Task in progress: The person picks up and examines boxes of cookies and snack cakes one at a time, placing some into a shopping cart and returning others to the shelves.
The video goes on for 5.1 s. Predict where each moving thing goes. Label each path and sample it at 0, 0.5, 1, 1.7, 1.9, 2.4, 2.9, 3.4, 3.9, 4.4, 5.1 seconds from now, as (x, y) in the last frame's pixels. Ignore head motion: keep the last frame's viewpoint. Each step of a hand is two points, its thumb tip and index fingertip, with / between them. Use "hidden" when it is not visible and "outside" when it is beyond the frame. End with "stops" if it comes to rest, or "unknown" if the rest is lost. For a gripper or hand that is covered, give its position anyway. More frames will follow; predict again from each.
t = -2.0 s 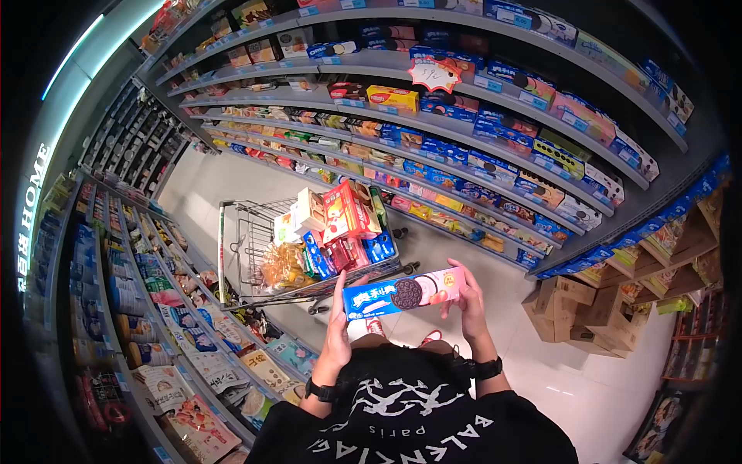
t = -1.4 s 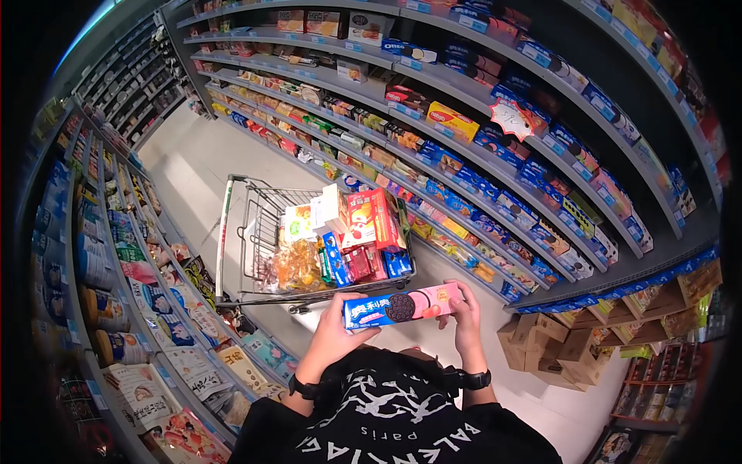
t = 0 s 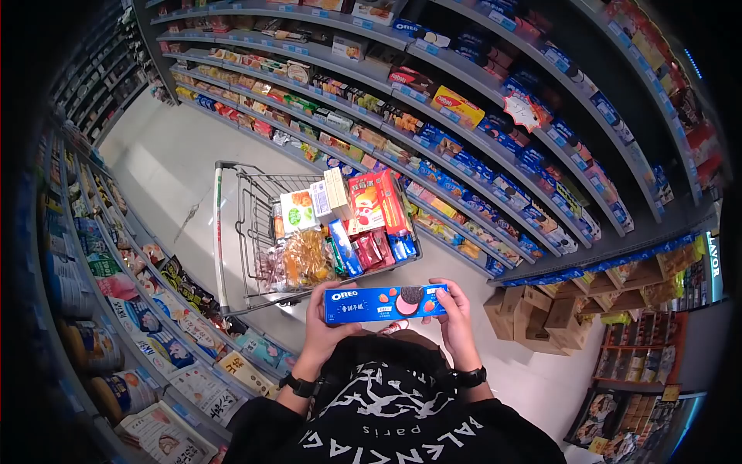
blue and pink Oreo box: (386, 303) (395, 299) (389, 299) (362, 318) (371, 314) (431, 291) (484, 264) (506, 257) (482, 227) (479, 78) (475, 62)
left hand: (365, 327)/(341, 285) (358, 310)/(353, 292) (366, 328)/(352, 297) (401, 336)/(399, 311) (409, 339)/(402, 305) (467, 311)/(449, 271) (487, 262)/(468, 240) (499, 266)/(487, 239) (467, 216)/(454, 198) (388, 181)/(370, 171) (346, 219)/(335, 215)
right hand: (440, 291)/(432, 283) (464, 285)/(442, 286) (446, 289)/(441, 276) (428, 319)/(432, 294) (445, 309)/(445, 288) (495, 286)/(484, 273) (531, 273)/(525, 263) (550, 267)/(550, 250) (525, 232)/(522, 219) (500, 92)/(505, 83) (491, 68)/(498, 61)

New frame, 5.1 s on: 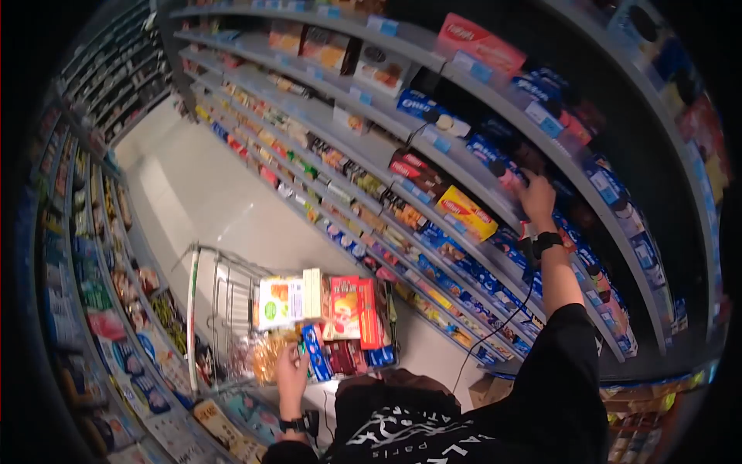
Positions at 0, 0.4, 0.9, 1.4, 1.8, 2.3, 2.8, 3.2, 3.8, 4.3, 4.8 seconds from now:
blue and pink Oreo box: (315, 353) (315, 350) (317, 344) (325, 352) (375, 395) outside outside outside (447, 437) (442, 427) (458, 420)
left hand: (306, 355)/(296, 346) (325, 368)/(313, 363) (331, 362)/(312, 355) (333, 359)/(318, 358) (371, 410)/(369, 390) outside/(388, 461) outside outside outside/(388, 442) (407, 443)/(391, 439) (427, 458)/(420, 431)
right hand: (515, 180)/(526, 168) (485, 264)/(485, 252) (493, 369)/(498, 356) (469, 398)/(473, 387) (435, 429)/(447, 411) outside/(448, 460) outside outside (507, 448)/(501, 434) (489, 457)/(516, 418) (484, 451)/(497, 411)

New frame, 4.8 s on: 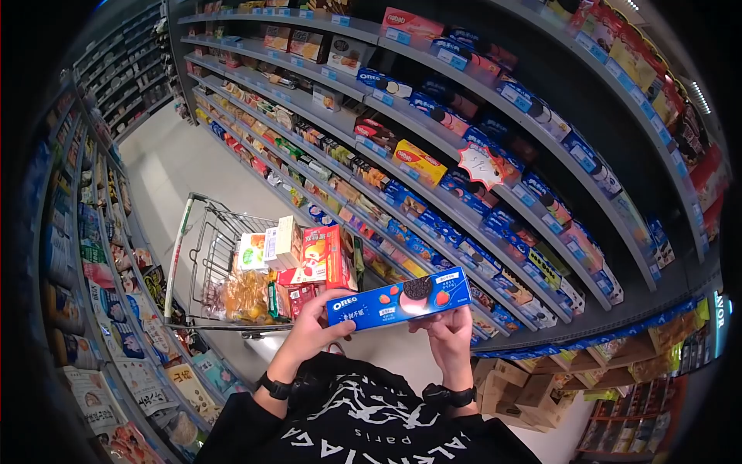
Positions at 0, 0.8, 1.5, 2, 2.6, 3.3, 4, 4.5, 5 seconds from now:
blue and pink Oreo box: (398, 300) (343, 326) (334, 358) (375, 355) (463, 138) (442, 111) stops
left hand: (357, 327)/(350, 292) (347, 340)/(338, 323) (293, 368)/(276, 340) (337, 358)/(328, 322) (294, 309)/(286, 291) (265, 320)/(262, 327) (283, 318)/(287, 330) (343, 272)/(319, 275) (345, 276)/(327, 278)
right hand: (426, 326)/(437, 283) (367, 359)/(381, 316) (387, 377)/(392, 355) (401, 383)/(417, 359) (470, 153)/(490, 141) (447, 116)/(457, 105) (366, 249)/(364, 241) (400, 276)/(399, 270) (406, 288)/(405, 282)

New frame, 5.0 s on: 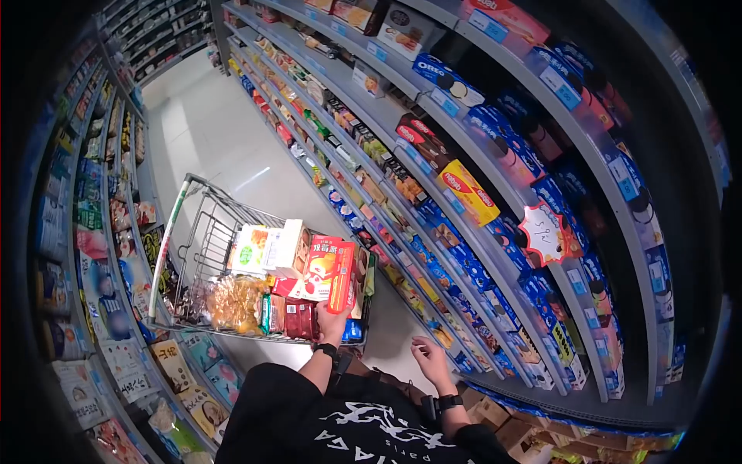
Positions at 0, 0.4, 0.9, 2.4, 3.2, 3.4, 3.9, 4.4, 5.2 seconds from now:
cream butter cookie box: (293, 247) (293, 247) (295, 245) (367, 332) (329, 296) (306, 296) (250, 274) (333, 279) (360, 285)
metal shopping cart: (262, 275) (262, 275) (262, 275) (262, 275) (262, 275) (262, 275) (262, 275) (262, 275) (242, 251)
left hand: (349, 306)/(330, 301) (328, 292)/(306, 295) (298, 268)/(285, 259) (353, 333)/(338, 317) (303, 343)/(271, 288) (301, 351)/(273, 291) (201, 314)/(204, 285) (163, 275)/(155, 260) (150, 266)/(142, 248)
right hand: (414, 348)/(415, 339) (414, 349)/(415, 340) (421, 348)/(423, 339) (401, 350)/(405, 321) (344, 322)/(357, 291) (293, 330)/(315, 296) (248, 322)/(275, 296) (316, 338)/(325, 319) (342, 355)/(354, 331)

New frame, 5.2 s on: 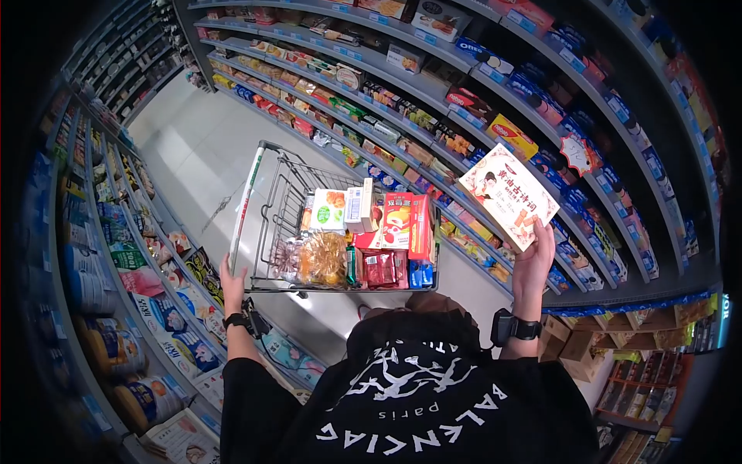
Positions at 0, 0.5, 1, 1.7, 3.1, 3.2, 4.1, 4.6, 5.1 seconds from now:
cream butter cookie box: (509, 196) (531, 205) (421, 231) (400, 243) (442, 79) (437, 79) stops
metal shopping cart: (333, 230) (303, 213) stops
left hand: (247, 269)/(229, 254) (344, 302)/(333, 289) (394, 262)/(386, 237) (396, 258)/(383, 241) (366, 198)/(351, 192) (369, 196)/(352, 191) (382, 206)/(368, 198) (394, 204)/(379, 197) (395, 206)/(380, 200)
right hand: (542, 223)/(536, 212) (524, 239)/(537, 225) (458, 253)/(462, 248) (415, 247)/(405, 224) (444, 83)/(445, 84) (444, 82)/(445, 84) (466, 96)/(468, 100) (462, 106)/(468, 105) (467, 103)/(468, 89)

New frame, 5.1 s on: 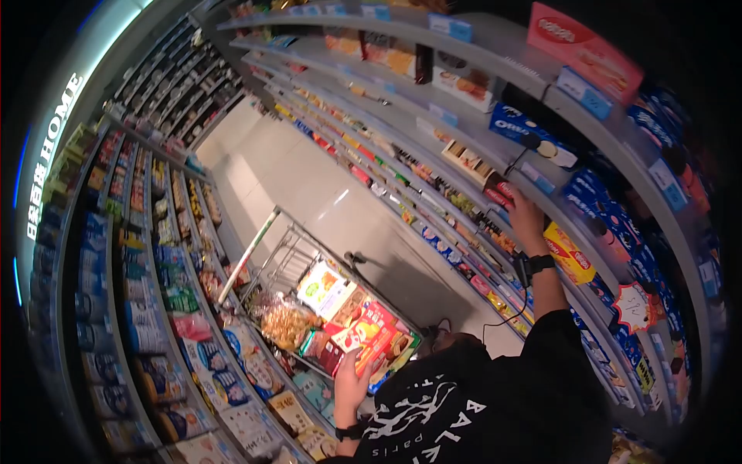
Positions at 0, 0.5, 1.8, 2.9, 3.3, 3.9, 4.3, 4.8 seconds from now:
red chocolate pie box: (380, 345) (380, 345) (393, 396) (359, 397) (335, 378) (341, 339) (348, 326) (307, 332)
metal shopping cart: (319, 304) (319, 304) (319, 304) (319, 304) (319, 304) (319, 304) (319, 304) (301, 268)
left hand: (370, 363)/(359, 351) (331, 385)/(319, 379) (334, 400)/(340, 387) (295, 412)/(300, 400) (270, 400)/(274, 392) (268, 377)/(267, 369) (242, 336)/(243, 334) (227, 285)/(229, 283)
right hand: (509, 205)/(512, 184) (479, 266)/(478, 254) (410, 425)/(416, 395) (376, 423)/(378, 410) (352, 414)/(349, 399) (359, 380)/(363, 365) (348, 374)/(362, 352) (288, 378)/(302, 360)

